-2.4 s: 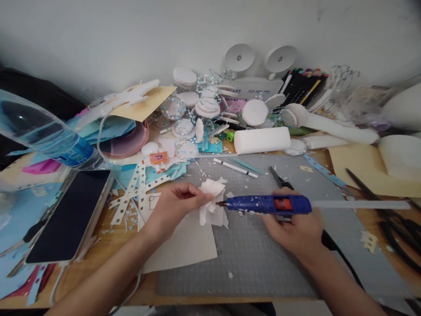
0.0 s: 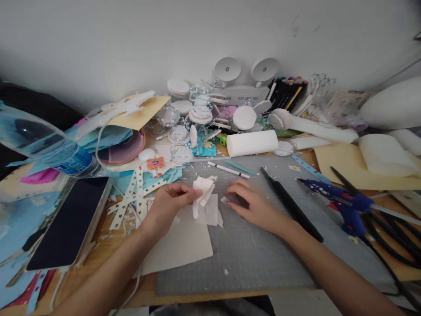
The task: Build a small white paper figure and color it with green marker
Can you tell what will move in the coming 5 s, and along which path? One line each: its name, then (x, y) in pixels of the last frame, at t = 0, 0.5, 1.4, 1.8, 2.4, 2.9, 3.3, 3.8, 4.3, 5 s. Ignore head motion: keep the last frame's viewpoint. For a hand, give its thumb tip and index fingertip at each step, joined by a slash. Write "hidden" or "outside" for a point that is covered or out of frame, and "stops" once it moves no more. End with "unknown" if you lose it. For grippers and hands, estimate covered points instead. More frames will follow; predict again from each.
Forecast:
small white paper figure: (204, 188) (206, 190) (206, 189) (206, 189) (211, 194) (215, 198) stops
small white paper strip: (225, 201) (231, 203) (231, 207) (233, 213) (227, 222) (223, 222) (221, 222) (219, 220) (221, 222) (224, 220)
left hand: (203, 191)/(196, 197) (204, 192)/(197, 198) (204, 193)/(197, 198) (205, 194)/(198, 199) (211, 199)/(203, 205) (215, 204)/(208, 208) stops
right hand: (228, 202)/(225, 199) (233, 200)/(231, 195) (230, 200)/(229, 201) (227, 204)/(228, 203) (221, 212)/(233, 200) (218, 210)/(234, 200) (215, 211)/(234, 202) (219, 209)/(231, 203) (215, 211)/(216, 219) (216, 211)/(215, 215)

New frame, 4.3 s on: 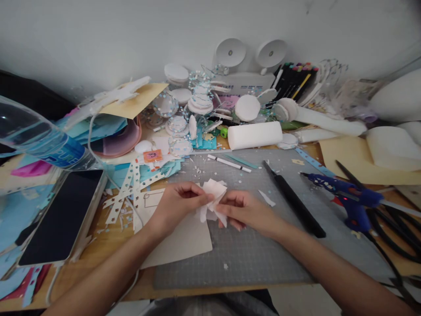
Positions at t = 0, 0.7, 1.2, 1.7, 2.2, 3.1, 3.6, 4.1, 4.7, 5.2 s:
small white paper figure: (214, 191) (216, 192) (217, 192) (217, 192) (219, 192) (218, 189) (218, 195) (218, 192) (215, 188) (182, 163)
small white paper strip: (221, 217) (223, 215) (225, 215) (224, 216) (225, 218) (224, 214) (233, 191) hidden hidden hidden
left hand: (214, 196)/(207, 202) (215, 196)/(208, 201) (217, 198)/(209, 203) (217, 198)/(209, 201) (218, 200)/(210, 204) (215, 194)/(206, 187) (219, 205)/(215, 197) (209, 195)/(205, 203) (207, 193)/(200, 204) (176, 167)/(177, 177)
right hand: (214, 206)/(216, 214) (215, 206)/(215, 210) (215, 205)/(216, 210) (215, 207)/(214, 210) (218, 206)/(215, 210) (217, 203)/(216, 206) (222, 196)/(222, 200) (223, 193)/(223, 189) (227, 190)/(228, 187) (224, 199)/(218, 199)

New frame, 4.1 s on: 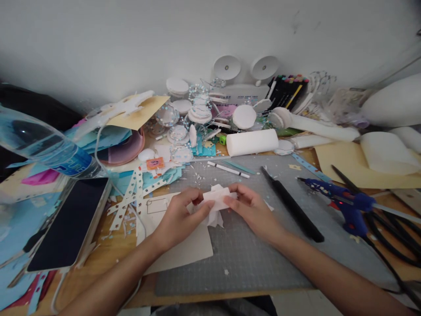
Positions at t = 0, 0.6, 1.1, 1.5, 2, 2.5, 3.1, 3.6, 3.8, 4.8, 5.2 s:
small white paper figure: (218, 197) (215, 193) (183, 170) (192, 177) (195, 178) (206, 198) (206, 192) stops
small white paper strip: hidden (220, 220) (220, 220) (220, 220) (218, 216) (239, 194) (218, 198) (215, 207) (216, 203) (214, 208) (215, 219)
left hand: (209, 201)/(205, 209) (208, 198)/(200, 209) (178, 175)/(179, 184) (183, 179)/(174, 199) (187, 180)/(174, 197) (200, 197)/(197, 203) (202, 200)/(207, 199) (205, 202)/(202, 216) (198, 194)/(196, 207) (210, 207)/(211, 208) (213, 211)/(214, 208)
right hand: (223, 198)/(223, 195) (226, 196)/(227, 192) (224, 204)/(218, 204) (264, 209)/(258, 208) (224, 217)/(219, 223) (243, 187)/(242, 193) (226, 191)/(226, 200) (224, 205)/(217, 204) (222, 205)/(224, 214) (214, 214)/(217, 210) (219, 210)/(221, 210)

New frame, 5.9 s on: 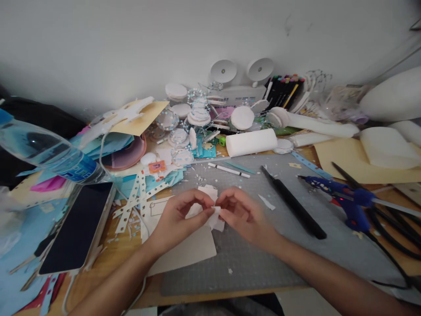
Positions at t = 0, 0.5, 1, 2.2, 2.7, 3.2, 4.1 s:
blue hot glue gun: (343, 197) (343, 197) (343, 197) (343, 197) (343, 197) (345, 198) (267, 196)
small white paper strip: (214, 218) (224, 203) (218, 205) (231, 197) (241, 201) (251, 208) (251, 208)
left hand: (214, 210)/(215, 209) (203, 199)/(204, 191) (205, 199)/(206, 194) (209, 200)/(204, 200) (208, 199)/(203, 200) stops
right hand: (219, 211)/(219, 207) (228, 195)/(229, 200) (221, 201)/(223, 203) (235, 190)/(240, 194) (245, 204)/(244, 201) (338, 211)/(358, 216) (260, 202)/(264, 201)

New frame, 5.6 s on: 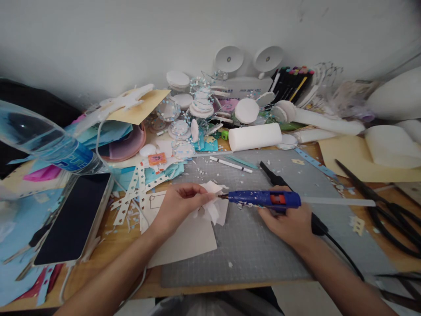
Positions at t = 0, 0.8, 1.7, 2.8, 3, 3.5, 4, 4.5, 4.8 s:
blue hot glue gun: (267, 199) (267, 198) (274, 200) (352, 196) stops
small white paper strip: (255, 203) (255, 203) (255, 203) (255, 203) (255, 203) (248, 206) (248, 222) (233, 198) (229, 201)

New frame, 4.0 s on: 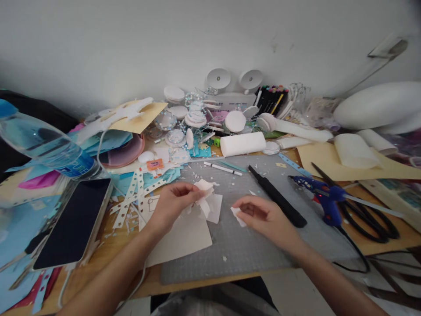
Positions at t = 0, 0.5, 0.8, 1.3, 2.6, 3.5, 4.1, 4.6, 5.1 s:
small white paper figure: (205, 189) (202, 187) (206, 189) (208, 192) (210, 192) (207, 192) (211, 194) (208, 192) (209, 191)
small white paper strip: (238, 216) (225, 196) (222, 198) (221, 205) (223, 203) (216, 206) (220, 208) (216, 206) (216, 206)
left hand: (205, 191)/(201, 196) (204, 190)/(200, 195) (208, 192)/(204, 197) (212, 196)/(206, 200) (213, 200)/(207, 200) (211, 200)/(207, 193) (214, 200)/(211, 197) (211, 197)/(207, 194) (212, 195)/(211, 198)
right hand: (237, 212)/(234, 209) (223, 189)/(224, 187) (223, 195)/(225, 191) (219, 199)/(225, 194) (219, 195)/(230, 196) (216, 199)/(226, 197) (219, 201)/(232, 198) (218, 200)/(227, 196) (219, 195)/(233, 196)

